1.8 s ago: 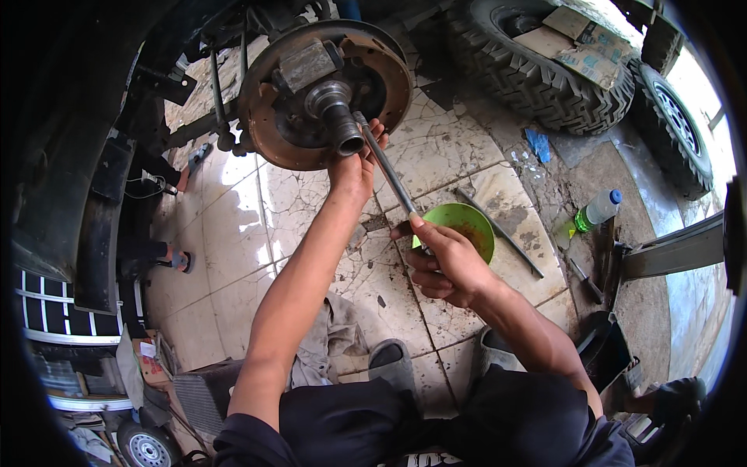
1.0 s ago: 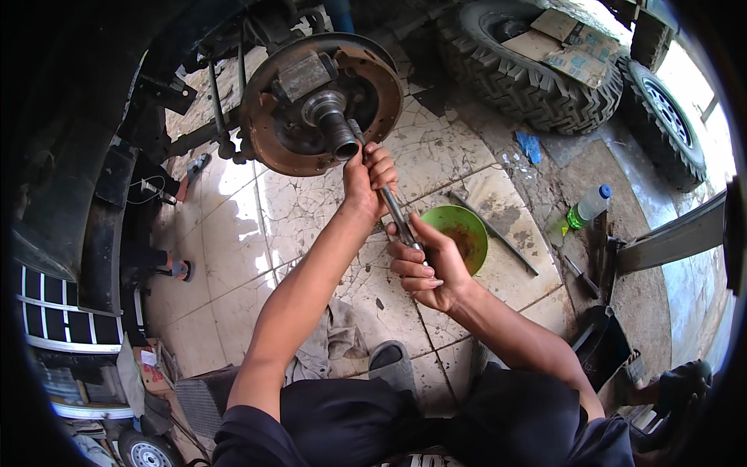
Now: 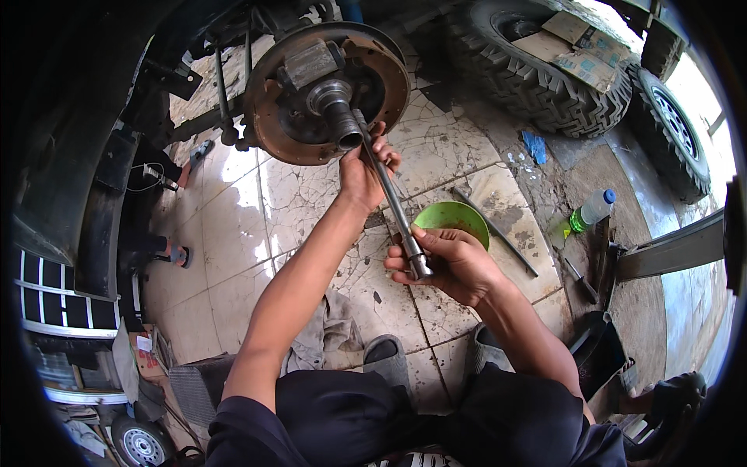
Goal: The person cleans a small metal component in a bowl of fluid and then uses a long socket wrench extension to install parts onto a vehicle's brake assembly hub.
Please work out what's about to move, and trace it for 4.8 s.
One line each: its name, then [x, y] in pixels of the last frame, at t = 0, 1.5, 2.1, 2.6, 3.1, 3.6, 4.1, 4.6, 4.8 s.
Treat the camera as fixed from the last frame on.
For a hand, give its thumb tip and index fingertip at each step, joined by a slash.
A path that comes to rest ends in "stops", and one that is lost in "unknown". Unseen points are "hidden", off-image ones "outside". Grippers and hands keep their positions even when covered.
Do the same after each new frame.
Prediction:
left hand: [366, 130]/[383, 124] [369, 132]/[388, 130] [366, 125]/[382, 131] [369, 128]/[381, 134] [339, 158]/[316, 130] [327, 148]/[316, 109] [321, 136]/[325, 83] [333, 153]/[328, 134] [370, 160]/[380, 165]
right hand: [419, 222]/[406, 240] [407, 222]/[399, 233] [404, 210]/[406, 225] [393, 218]/[398, 226] [403, 201]/[416, 211] [413, 196]/[411, 205] [411, 198]/[408, 206] [406, 200]/[404, 210] [397, 205]/[403, 210]

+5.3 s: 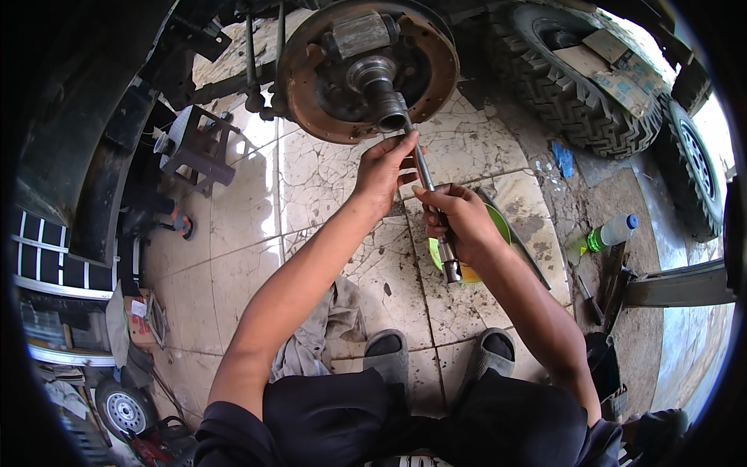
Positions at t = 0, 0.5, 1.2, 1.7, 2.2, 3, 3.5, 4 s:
long socket wrench extension: [428, 187] [425, 189] [427, 185] [425, 186] [437, 186] [459, 181] [454, 184] [463, 183]
left hand: [410, 137]/[417, 140] [410, 132]/[411, 135] [387, 122]/[402, 122] [393, 108]/[405, 109] [392, 108]/[397, 111] [398, 91]/[396, 93] [398, 94]/[395, 96] [406, 93]/[405, 96]
right hand: [427, 184]/[424, 196] [424, 181]/[420, 191] [426, 172]/[427, 181] [426, 168]/[421, 181] [425, 167]/[428, 177] [447, 171]/[456, 171] [443, 166]/[444, 171] [450, 163]/[452, 170]

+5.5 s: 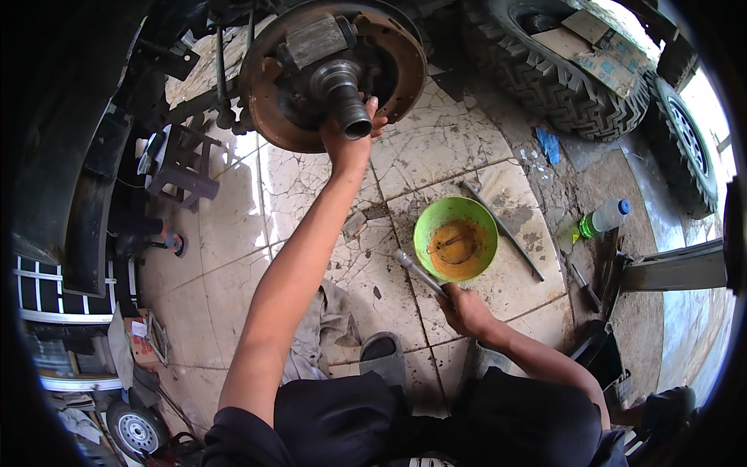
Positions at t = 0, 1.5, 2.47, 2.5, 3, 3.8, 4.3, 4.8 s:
long socket wrench extension: [441, 293] [436, 164] [437, 164] [438, 164] [431, 156] [450, 152] [443, 150] [439, 156]
left hand: [376, 101]/[365, 99] [364, 94]/[360, 95] [363, 93]/[360, 93] [364, 93]/[361, 93] [358, 92]/[357, 94] [375, 95]/[372, 96] stops
right hand: [439, 298]/[447, 294] [425, 128]/[394, 135] [428, 127]/[397, 134] [429, 127]/[398, 134] [419, 121]/[392, 135] [408, 131]/[418, 119] [418, 130]/[427, 146] [413, 127]/[414, 140]

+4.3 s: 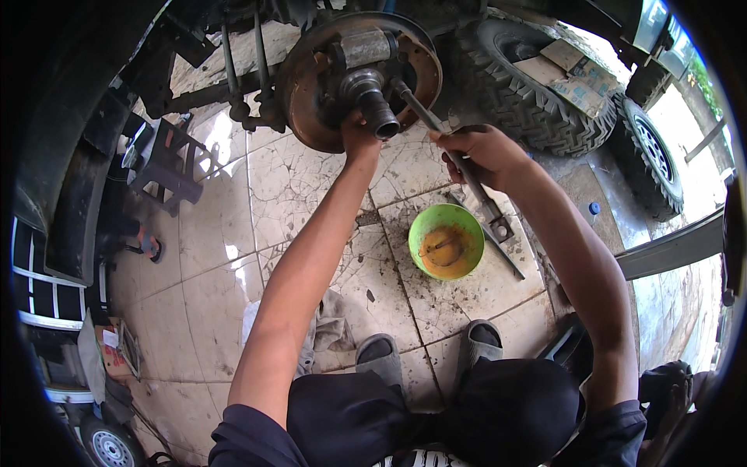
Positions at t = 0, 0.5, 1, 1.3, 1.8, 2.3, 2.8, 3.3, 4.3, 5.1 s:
long socket wrench extension: [455, 155] [450, 161] [449, 162] [445, 165] [451, 170] [471, 206] [477, 226] [504, 210] hidden hidden
small dark metal bolt: hidden hidden hidden hidden hidden [412, 127] [429, 178] [399, 156] [420, 152] [416, 150]
left hand: [385, 106]/[381, 107] [388, 106]/[382, 107] [399, 109]/[387, 105] [399, 109]/[385, 105] [402, 114]/[391, 111] [419, 156]/[416, 149] [404, 178]/[413, 177] [373, 166]/[381, 163] [391, 160]/[398, 154] [387, 154]/[396, 153]
right hand: [437, 137]/[441, 151] [431, 134]/[429, 146] [424, 126]/[430, 143] [418, 128]/[424, 142] [433, 132]/[428, 152] [464, 189]/[465, 207] [474, 222]/[477, 222] [491, 205]/[497, 207] [461, 172]/[464, 152] [430, 151]/[429, 141]

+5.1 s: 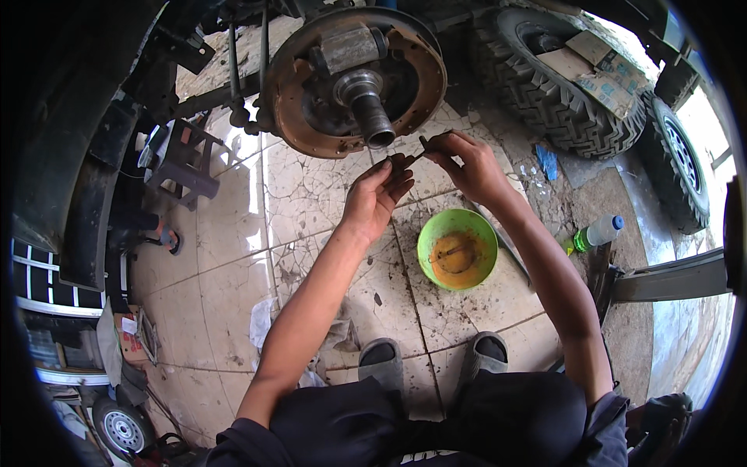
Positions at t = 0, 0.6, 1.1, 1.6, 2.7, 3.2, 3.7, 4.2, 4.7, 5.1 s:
left hand: [387, 160]/[397, 157] [370, 113]/[379, 106] [371, 109]/[383, 102] [369, 108]/[380, 102] [372, 107]/[378, 101] [371, 107]/[376, 101] [371, 106]/[376, 97] [373, 111]/[378, 107] [365, 113]/[372, 114] [341, 150]/[355, 155]
right hand: [432, 157]/[430, 146] [408, 94]/[401, 84] [402, 91]/[406, 84] [395, 88]/[410, 89] [387, 86]/[406, 105] [389, 80]/[406, 98] [386, 82]/[403, 99] [388, 101]/[400, 104] [389, 130]/[393, 110] [388, 127]/[392, 110]

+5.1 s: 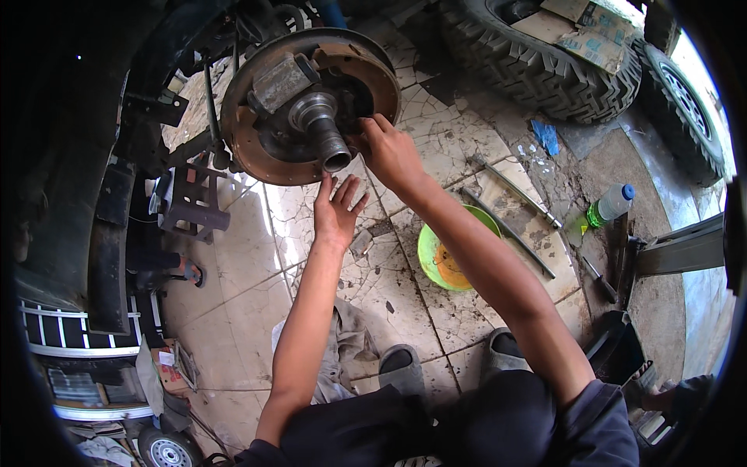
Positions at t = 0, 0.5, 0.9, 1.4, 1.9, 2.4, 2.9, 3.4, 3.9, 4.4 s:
left hand: [323, 171]/[340, 172] [302, 156]/[320, 156] [303, 157]/[323, 159] stops
right hand: [361, 140]/[361, 121] [352, 141]/[354, 125] [350, 141]/[354, 123] [347, 135]/[356, 123] [350, 136]/[361, 128] [344, 130]/[361, 128] stops

